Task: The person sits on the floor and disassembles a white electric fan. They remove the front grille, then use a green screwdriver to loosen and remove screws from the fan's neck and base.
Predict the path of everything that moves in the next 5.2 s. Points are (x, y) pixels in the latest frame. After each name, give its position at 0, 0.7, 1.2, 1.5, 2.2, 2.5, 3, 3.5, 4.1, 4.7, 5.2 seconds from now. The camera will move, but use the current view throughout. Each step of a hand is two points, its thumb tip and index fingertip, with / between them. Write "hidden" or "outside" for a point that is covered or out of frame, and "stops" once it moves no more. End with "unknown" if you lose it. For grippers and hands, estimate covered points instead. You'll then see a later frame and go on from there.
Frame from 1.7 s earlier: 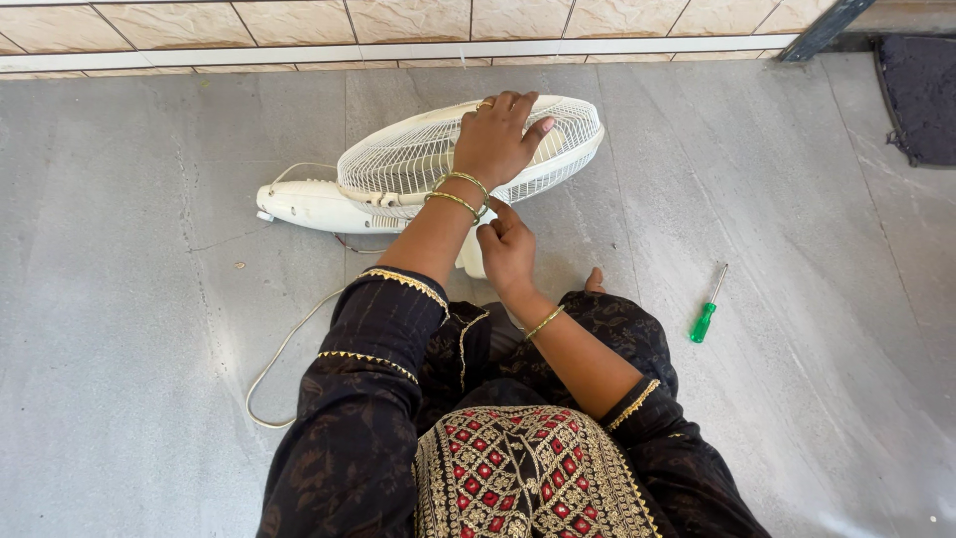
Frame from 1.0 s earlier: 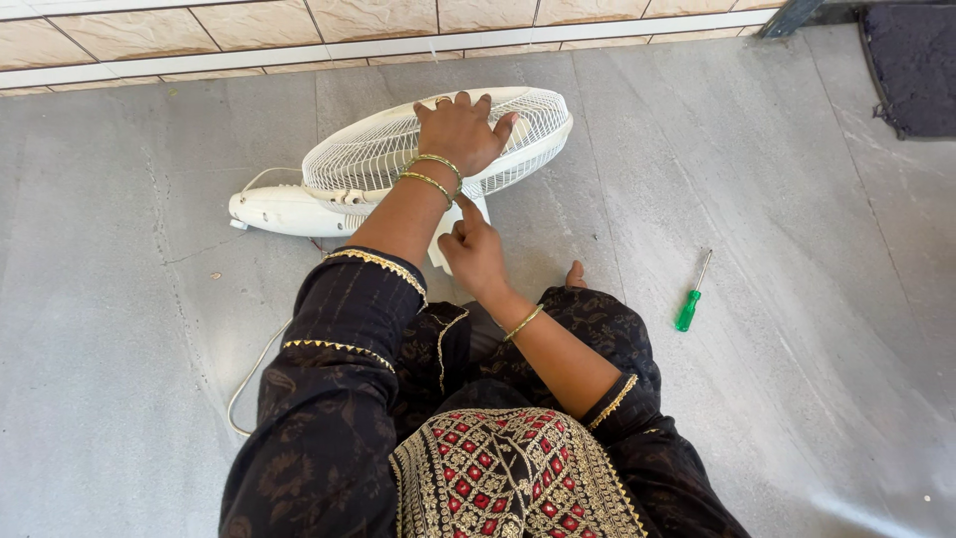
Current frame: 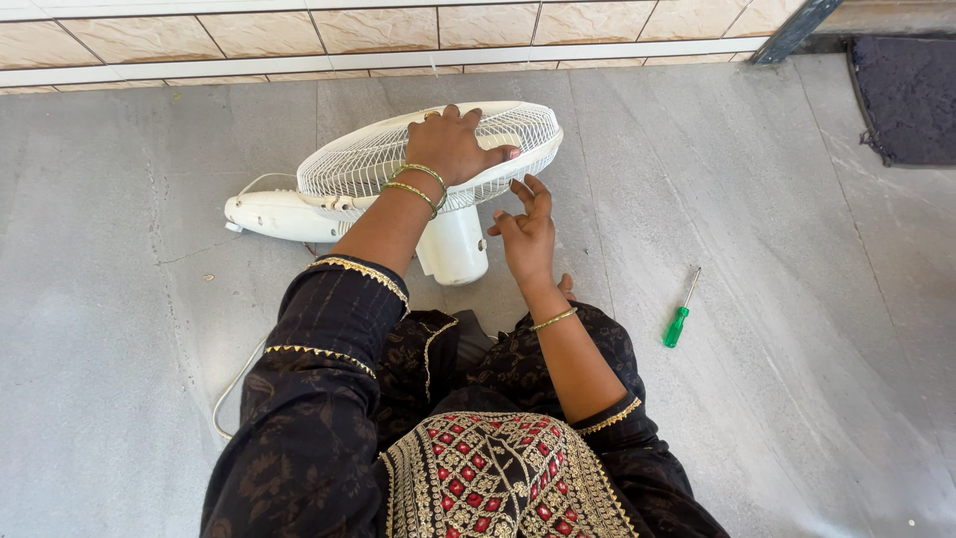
white electric fan: (418, 175) (410, 179) (411, 181) (413, 178) (408, 190) (402, 197) (405, 200) (406, 203) (415, 186) (429, 174) (433, 176)
left hand: (520, 156)/(474, 120) (529, 135)/(473, 113) (529, 153)/(467, 127) (521, 156)/(462, 114) (468, 90)/(470, 68) (395, 186)/(374, 118) (441, 242)/(434, 179) (458, 231)/(375, 194) (426, 228)/(326, 191) (427, 199)/(362, 159) (425, 202)/(363, 168)
right hand: (500, 217)/(526, 180) (485, 212)/(490, 207) (503, 230)/(501, 237) (505, 225)/(497, 213) (500, 228)/(495, 232) (522, 230)/(512, 227) (503, 249)/(508, 226) (361, 142)/(377, 124) (358, 152)/(396, 139) (374, 138)/(414, 131) (385, 138)/(433, 136)

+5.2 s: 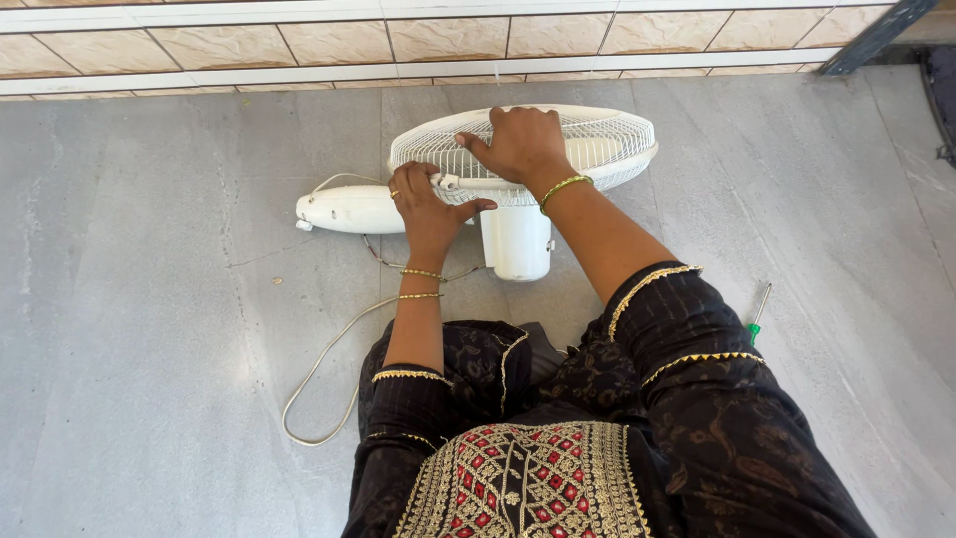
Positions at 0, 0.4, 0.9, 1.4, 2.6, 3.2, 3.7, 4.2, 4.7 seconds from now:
white electric fan: (505, 176) (509, 170) (502, 177) (489, 207) (455, 211) (457, 206) (457, 208) (459, 204) (462, 214)
left hand: (495, 203)/(434, 170) (496, 197)/(436, 167) (472, 154)/(435, 139) (479, 137)/(481, 134) (543, 151)/(497, 104) (538, 156)/(508, 103) (551, 159)/(529, 98) (505, 110)/(473, 78) (497, 109)/(487, 102)
right hand: (458, 138)/(504, 134) (456, 125)/(500, 101) (455, 151)/(491, 139) (485, 126)/(479, 134) (503, 243)/(515, 212) (517, 249)/(512, 219) (516, 245)/(512, 219) (529, 249)/(531, 220) (511, 257)/(511, 234)

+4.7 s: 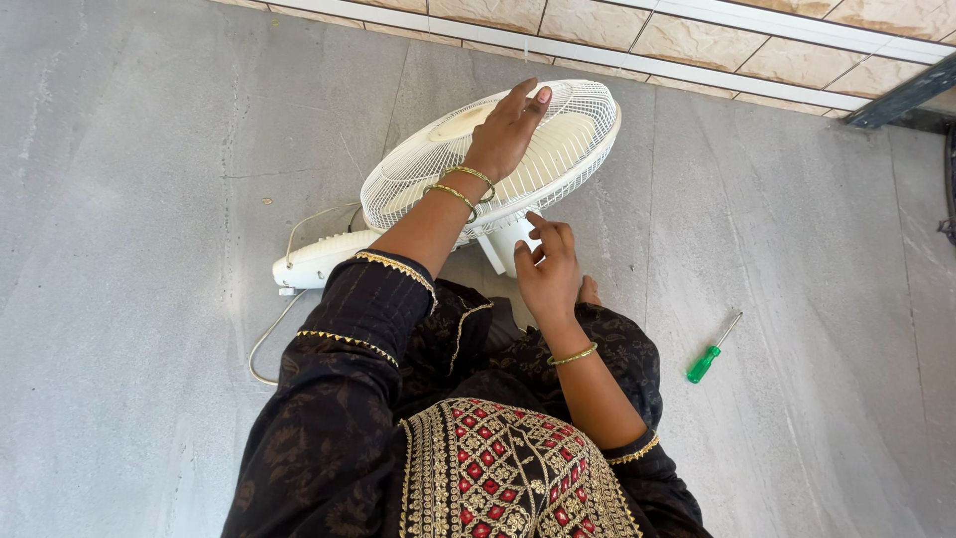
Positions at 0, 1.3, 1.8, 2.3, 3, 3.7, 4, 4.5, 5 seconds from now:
left hand: (545, 93)/(533, 82) (573, 142)/(567, 89) (541, 140)/(535, 108) (512, 240)/(500, 191) (479, 251)/(456, 198) (384, 218)/(350, 206) (397, 219)/(365, 198) (352, 223)/(311, 204) (408, 278)/(410, 274)
right hand: (520, 247)/(525, 223) (509, 247)/(513, 215) (517, 241)/(521, 206) (548, 225)/(523, 191) (530, 229)/(525, 195) (433, 167)/(461, 153) (442, 149)/(471, 160) (464, 125)/(479, 144) (470, 121)/(484, 137)

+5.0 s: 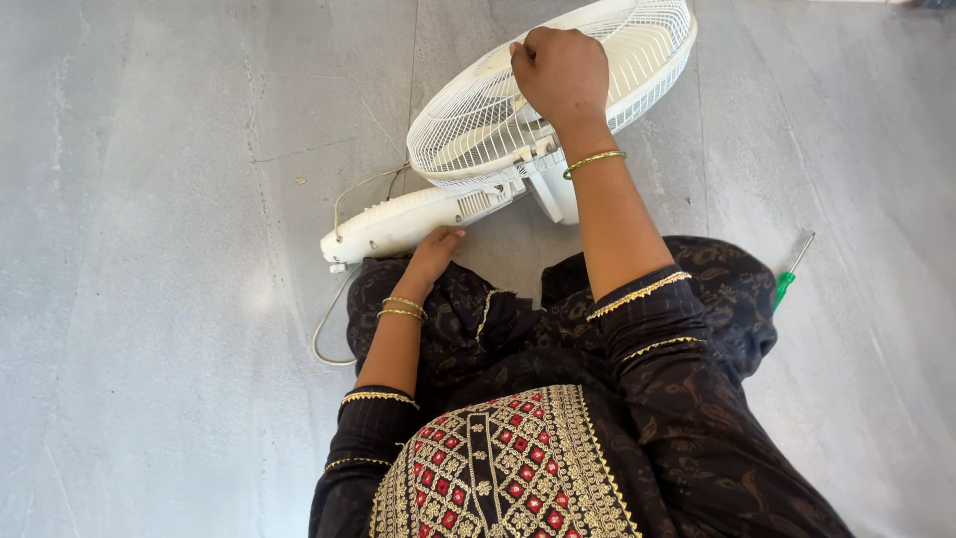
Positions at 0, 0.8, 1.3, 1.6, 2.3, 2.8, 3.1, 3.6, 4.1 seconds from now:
white electric fan: (530, 127) (546, 119) (539, 124) (511, 131) (512, 129) (516, 130) (516, 114) (501, 119) (483, 116)
green-handled screwdriver: (790, 273) (790, 273) (790, 273) (815, 264) (743, 190) (697, 199) (764, 136) (632, 139) (614, 154)
left hand: (461, 234)/(463, 230) (425, 199)/(435, 176) (410, 203)/(428, 186) (407, 209)/(425, 191) (399, 214)/(412, 192) (404, 213)/(407, 193) (425, 211)/(414, 195) (471, 206)/(443, 189) (491, 200)/(468, 172)
right hand: (515, 47)/(532, 64) outside/(626, 14) (826, 208)/(835, 212) (797, 256)/(828, 253) (704, 222)/(711, 211) (691, 213)/(697, 212) (768, 136)/(776, 138) (630, 117)/(658, 83) (618, 132)/(640, 96)

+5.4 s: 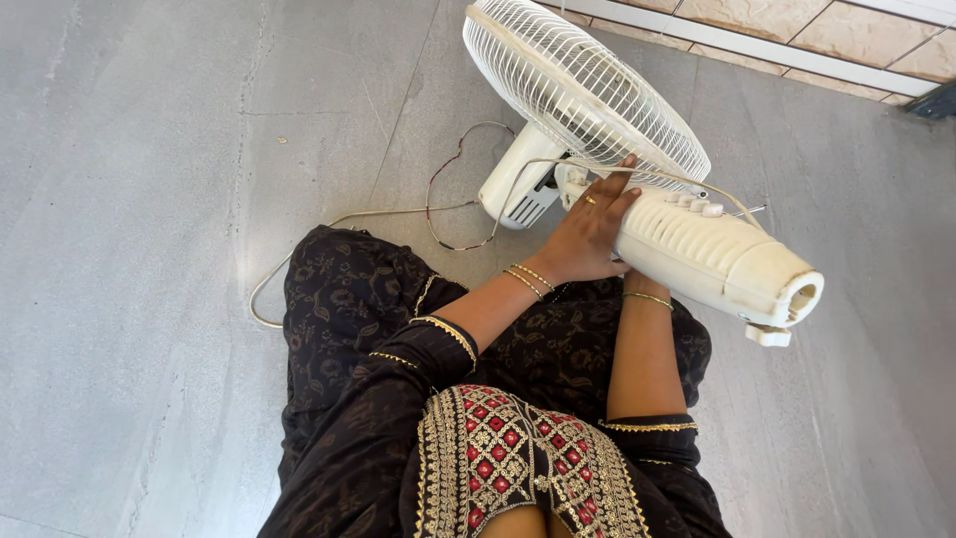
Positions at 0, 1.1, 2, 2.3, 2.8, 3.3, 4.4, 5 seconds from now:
white electric fan: (586, 138) (558, 150) (569, 150) (556, 136) (437, 115) (443, 94) (446, 129) (445, 134)
green-handled screwdriver: (751, 211) (830, 372) (823, 426) (825, 355) (703, 206) (668, 221) (659, 242) (604, 223)
left hand: (637, 264)/(640, 188) (582, 285)/(599, 250) (492, 184)/(491, 158) (488, 181)/(472, 155) (412, 173)/(383, 170) (445, 183)/(444, 168) (492, 207)/(488, 204) (484, 205)/(473, 193)
right hand: (645, 192)/(657, 182) (790, 362)/(785, 360) (816, 412)/(812, 403) (819, 338)/(814, 333) (701, 189)/(698, 186) (666, 210)/(661, 201) (663, 230)/(659, 230) (601, 198)/(608, 199)

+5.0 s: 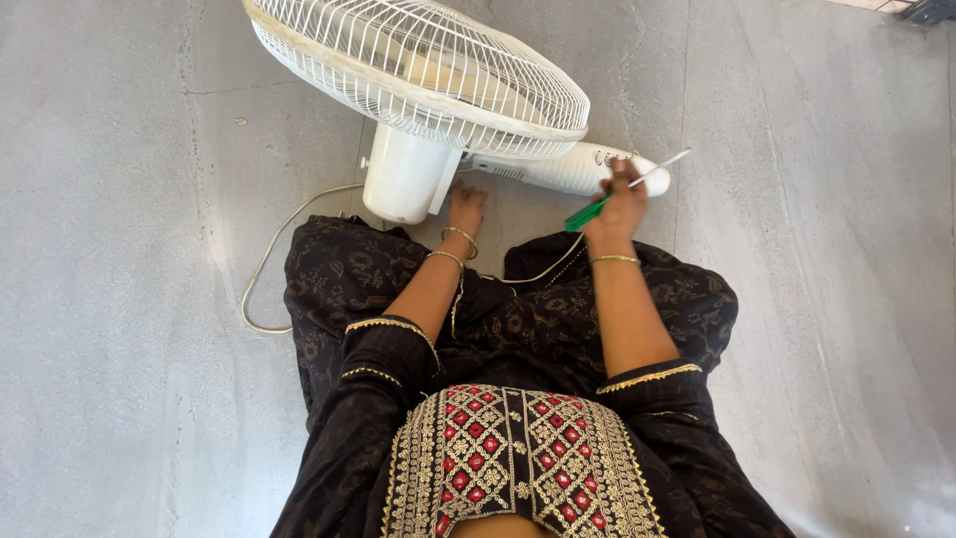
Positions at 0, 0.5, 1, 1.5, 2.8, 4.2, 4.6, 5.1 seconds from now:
white electric fan: (433, 114) (428, 120) (410, 122) (424, 124) (432, 112) (436, 104) (431, 99) (429, 98)
green-handled screwdriver: (621, 191) (502, 222) (493, 197) (499, 189) hidden (530, 246) (526, 268) (493, 246)
left hand: (487, 185)/(473, 172) (461, 173)/(464, 167) (454, 166)/(459, 162) (465, 169)/(477, 171) (460, 166)/(478, 162) (460, 163)/(477, 155) stops
right hand: (616, 165)/(623, 163) (477, 216)/(483, 212) (469, 193)/(474, 190) (474, 179)/(476, 179) (486, 159)/(491, 158) (519, 226)/(526, 214) (519, 245)/(512, 242) (486, 253)/(500, 226)

